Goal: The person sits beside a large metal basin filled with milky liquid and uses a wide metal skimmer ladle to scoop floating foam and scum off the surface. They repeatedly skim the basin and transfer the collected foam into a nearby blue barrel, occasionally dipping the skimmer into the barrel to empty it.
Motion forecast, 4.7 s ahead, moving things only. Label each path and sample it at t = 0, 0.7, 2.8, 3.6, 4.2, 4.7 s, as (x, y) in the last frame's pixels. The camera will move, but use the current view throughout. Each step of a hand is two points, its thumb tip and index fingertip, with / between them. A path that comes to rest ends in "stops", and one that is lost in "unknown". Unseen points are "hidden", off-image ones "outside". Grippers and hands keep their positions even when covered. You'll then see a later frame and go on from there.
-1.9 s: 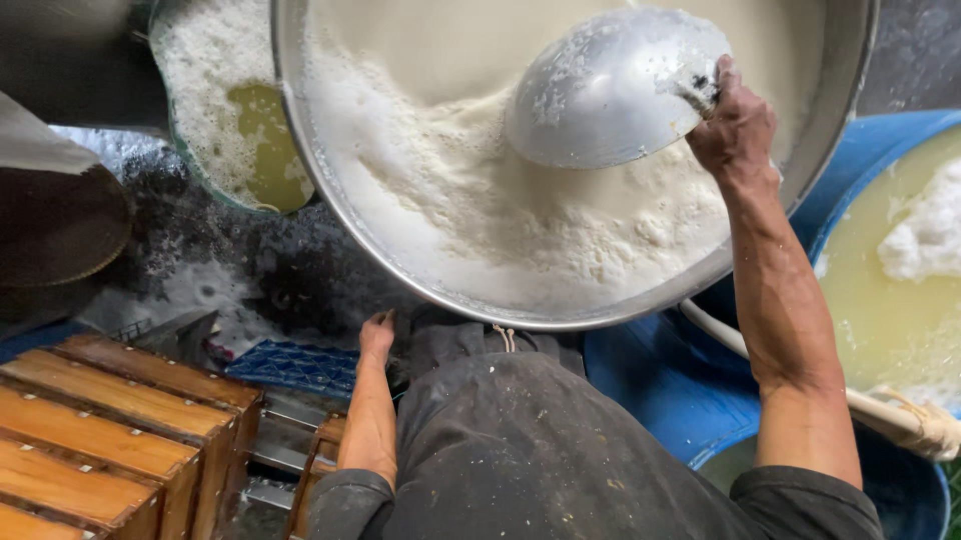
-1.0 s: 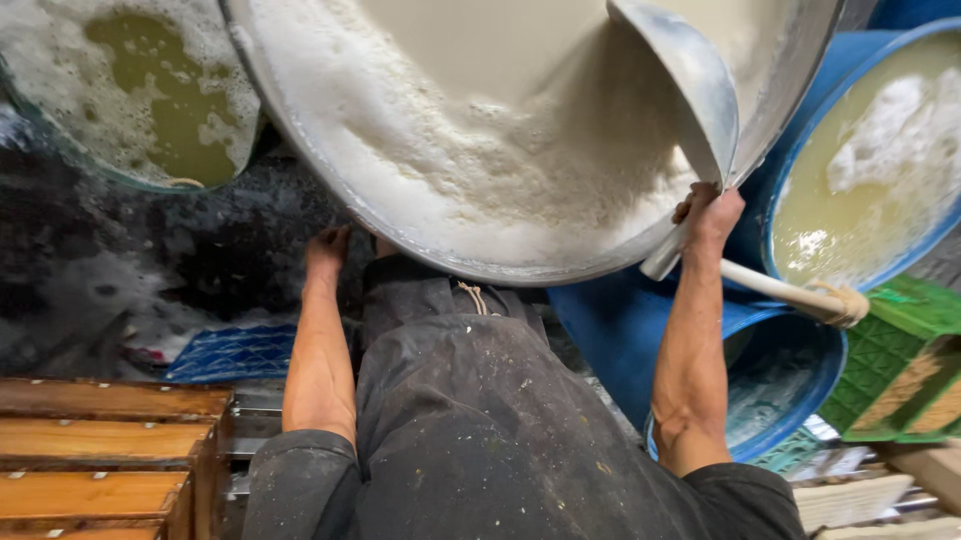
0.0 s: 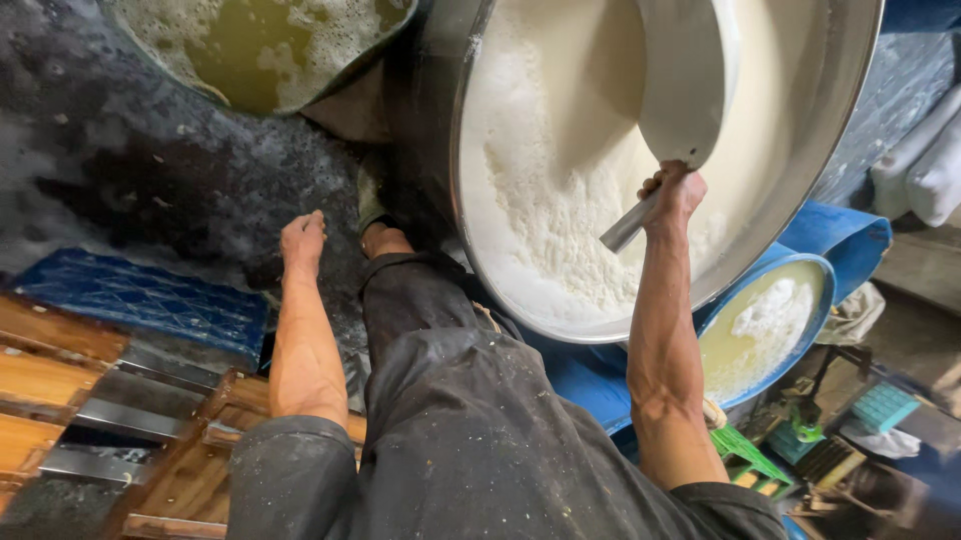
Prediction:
wide metal skimmer ladle: (688, 83) (625, 146) (697, 71) (616, 122) (687, 176) (690, 231)
left hand: (322, 201)/(325, 209) (376, 238)/(376, 249) (358, 151)/(350, 156) (371, 205)/(360, 213) (411, 232)/(402, 224) (408, 217)/(399, 217)
right hand: (667, 161)/(668, 165) (677, 187)/(698, 167) (675, 153)/(670, 160) (665, 162)/(688, 140) (709, 207)/(741, 194) (706, 287)/(720, 280)

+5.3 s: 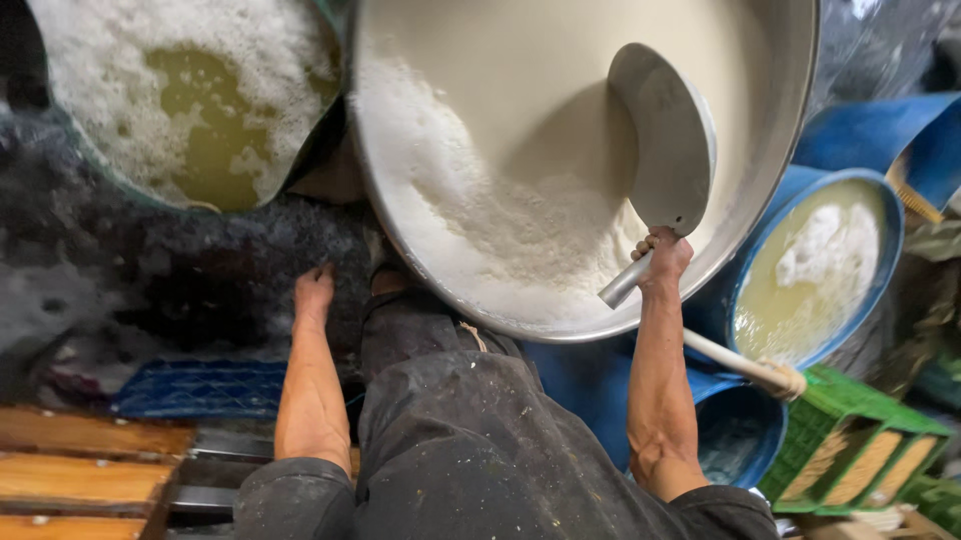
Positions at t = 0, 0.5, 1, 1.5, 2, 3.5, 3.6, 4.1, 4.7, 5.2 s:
wide metal skimmer ladle: (668, 144) (629, 28) (537, 48) (578, 120) (650, 143) (648, 85) (641, 60) (567, 34) (581, 134) (651, 158)
left hand: (334, 253)/(329, 256) (306, 262)/(314, 271) (322, 275)/(326, 281) (370, 305)/(366, 307) (400, 306)/(387, 307) (315, 263)/(316, 269) (313, 265)/(314, 270) (316, 269)/(319, 276) (361, 297)/(357, 300) (392, 299)/(382, 299)
right hand: (656, 227)/(658, 230) (632, 141)/(637, 145) (606, 107)/(607, 112) (641, 139)/(670, 114) (693, 176)/(726, 149) (647, 186)/(648, 192) (642, 168)/(644, 175) (607, 127)/(610, 126) (645, 154)/(673, 131) (695, 190)/(728, 170)

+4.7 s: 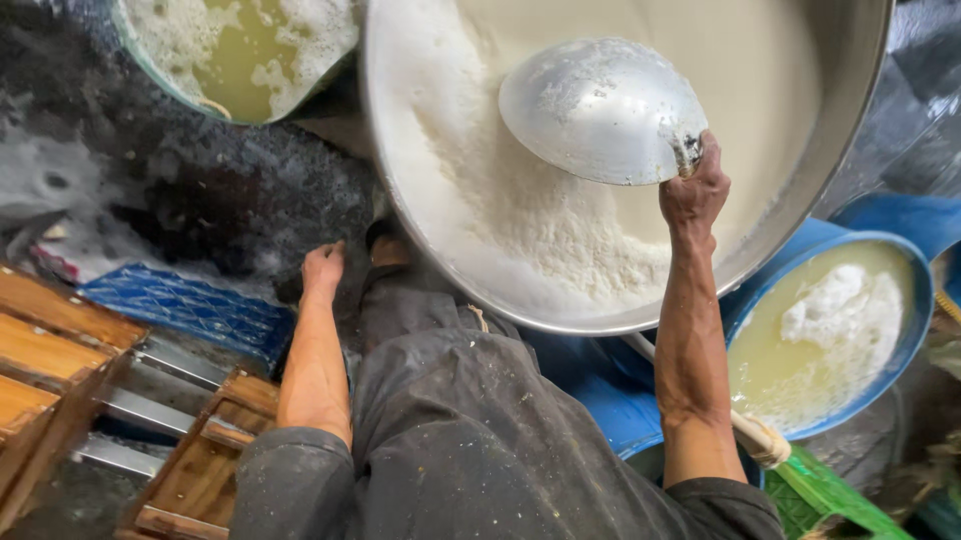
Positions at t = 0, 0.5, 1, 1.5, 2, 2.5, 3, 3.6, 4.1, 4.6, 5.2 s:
wide metal skimmer ladle: (605, 112) (675, 162) (687, 220) (695, 202) (690, 86) (634, 11) (568, 80) (659, 149) (694, 206) (686, 227) (687, 125)
left hand: (343, 236)/(339, 240) (374, 248)/(365, 247) (382, 217)/(366, 228) (353, 195)/(343, 199) (311, 181)/(311, 193) (303, 191)/(308, 202) (322, 209)/(322, 217) (367, 247)/(363, 256) (376, 236)/(368, 235) (372, 208)/(360, 208) (316, 189)/(315, 201)
right hand: (667, 146)/(704, 130) (715, 206)/(755, 194) (717, 278)/(739, 276) (663, 281)/(664, 284) (660, 191)/(658, 194) (634, 115)/(638, 116) (639, 117)/(665, 100) (710, 187)/(744, 169) (728, 249)/(763, 242) (677, 301)/(676, 303) (658, 220)/(656, 223)

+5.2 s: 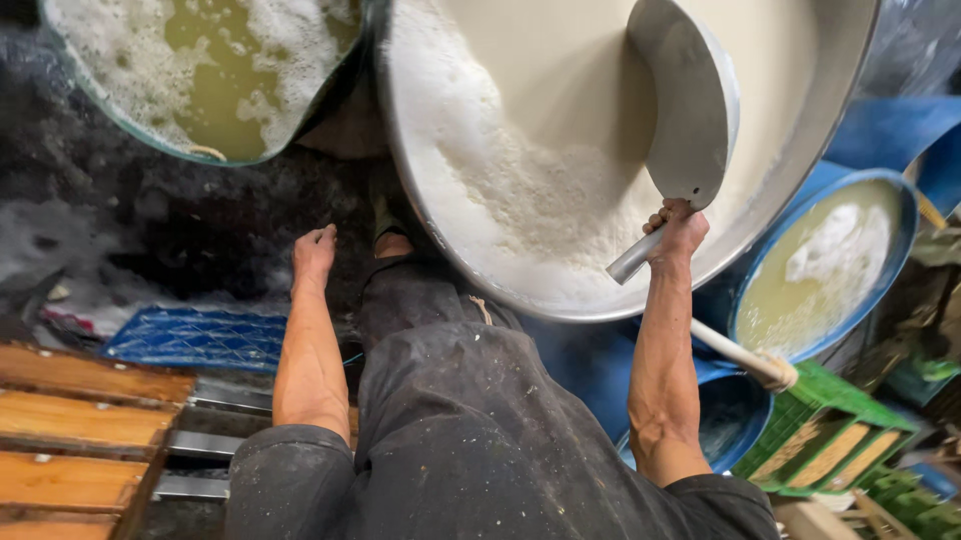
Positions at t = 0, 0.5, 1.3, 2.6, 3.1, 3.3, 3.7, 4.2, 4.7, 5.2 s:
wide metal skimmer ladle: (694, 105) (659, 4) (609, 94) (679, 197) (670, 153) (662, 123) (618, 50) (555, 94) (635, 143) (697, 169)
left hand: (335, 220)/(333, 229) (319, 217)/(323, 225) (351, 237)/(348, 242) (407, 236)/(403, 242) (351, 212)/(352, 220) (335, 213)/(340, 220) (321, 224)/(327, 227) (332, 245)/(339, 251) (378, 258)/(375, 267) (540, 312)/(534, 299)
right hand: (673, 201)/(671, 203) (655, 118)/(660, 120) (669, 129)/(700, 112) (707, 256)/(720, 252) (653, 236)/(651, 238) (645, 214)/(646, 217) (629, 157)/(630, 159) (628, 143)/(647, 127) (688, 175)/(716, 147) (723, 201)/(760, 187)

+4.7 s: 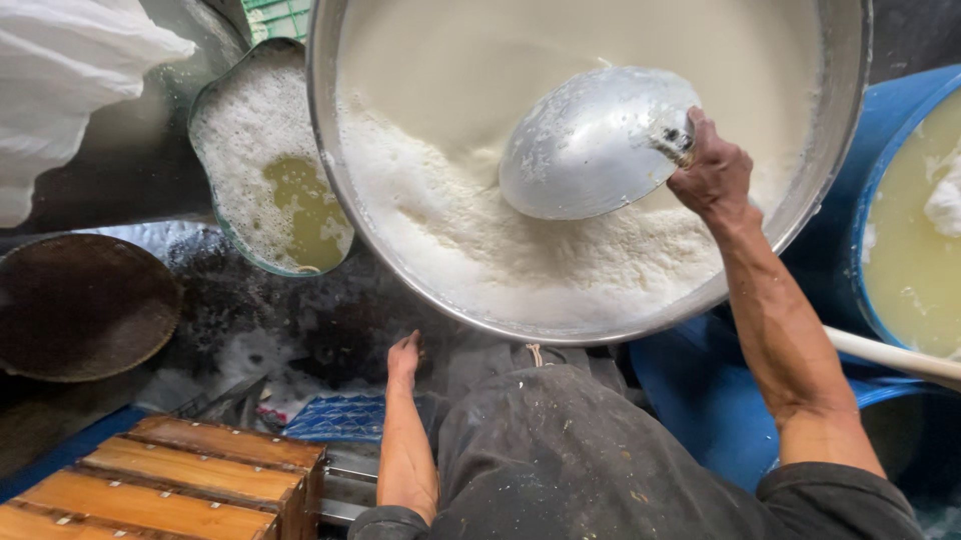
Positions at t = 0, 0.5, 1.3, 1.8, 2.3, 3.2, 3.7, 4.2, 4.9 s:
wide metal skimmer ladle: (601, 144) (699, 141) (677, 164) (586, 73) (502, 112) (646, 138) (709, 159) (680, 192) (576, 69)
left hand: (419, 325)/(424, 333) (511, 337)/(508, 325) (563, 511)/(598, 478) (324, 444)/(317, 424) (360, 431)/(346, 413) (775, 481)/(791, 466) (806, 515)/(833, 501) (667, 514)/(687, 502) (351, 361)/(329, 362)
right hand: (678, 151)/(695, 110) (755, 164)/(800, 129) (700, 251)/(704, 248) (619, 172)/(620, 174) (573, 149)/(583, 143) (730, 152)/(748, 111) (766, 189)/(813, 163) (727, 251)/(730, 256) (606, 169)/(609, 171)

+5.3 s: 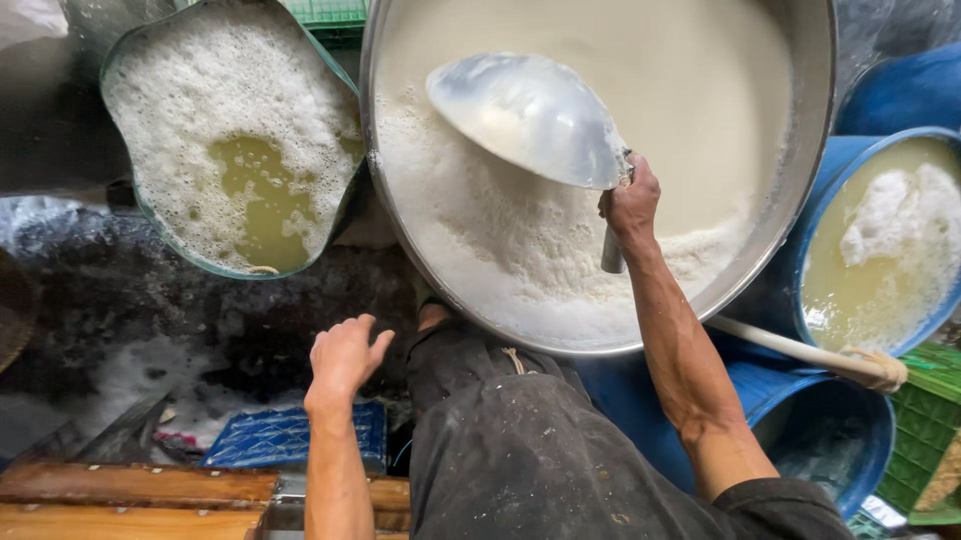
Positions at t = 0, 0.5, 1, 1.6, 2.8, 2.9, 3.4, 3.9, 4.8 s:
wide metal skimmer ladle: (533, 120) (591, 188) (676, 178) (704, 223) (563, 136) (547, 139) (574, 199) (665, 184) (688, 233)
left hand: (391, 331)/(371, 325) (407, 339)/(397, 337) (429, 355)/(424, 355) (415, 322)/(411, 321) (357, 325)/(361, 328) (363, 326)/(367, 329) (381, 325)/(381, 325) (411, 332)/(409, 329) (406, 301)/(405, 300)
right hand: (608, 168)/(615, 158) (648, 200)/(678, 164) (727, 210)/(751, 168) (736, 266)/(767, 247) (621, 197)/(630, 185) (615, 196)/(627, 176) (628, 219)/(657, 185) (711, 212)/(729, 173) (710, 278)/(733, 272)

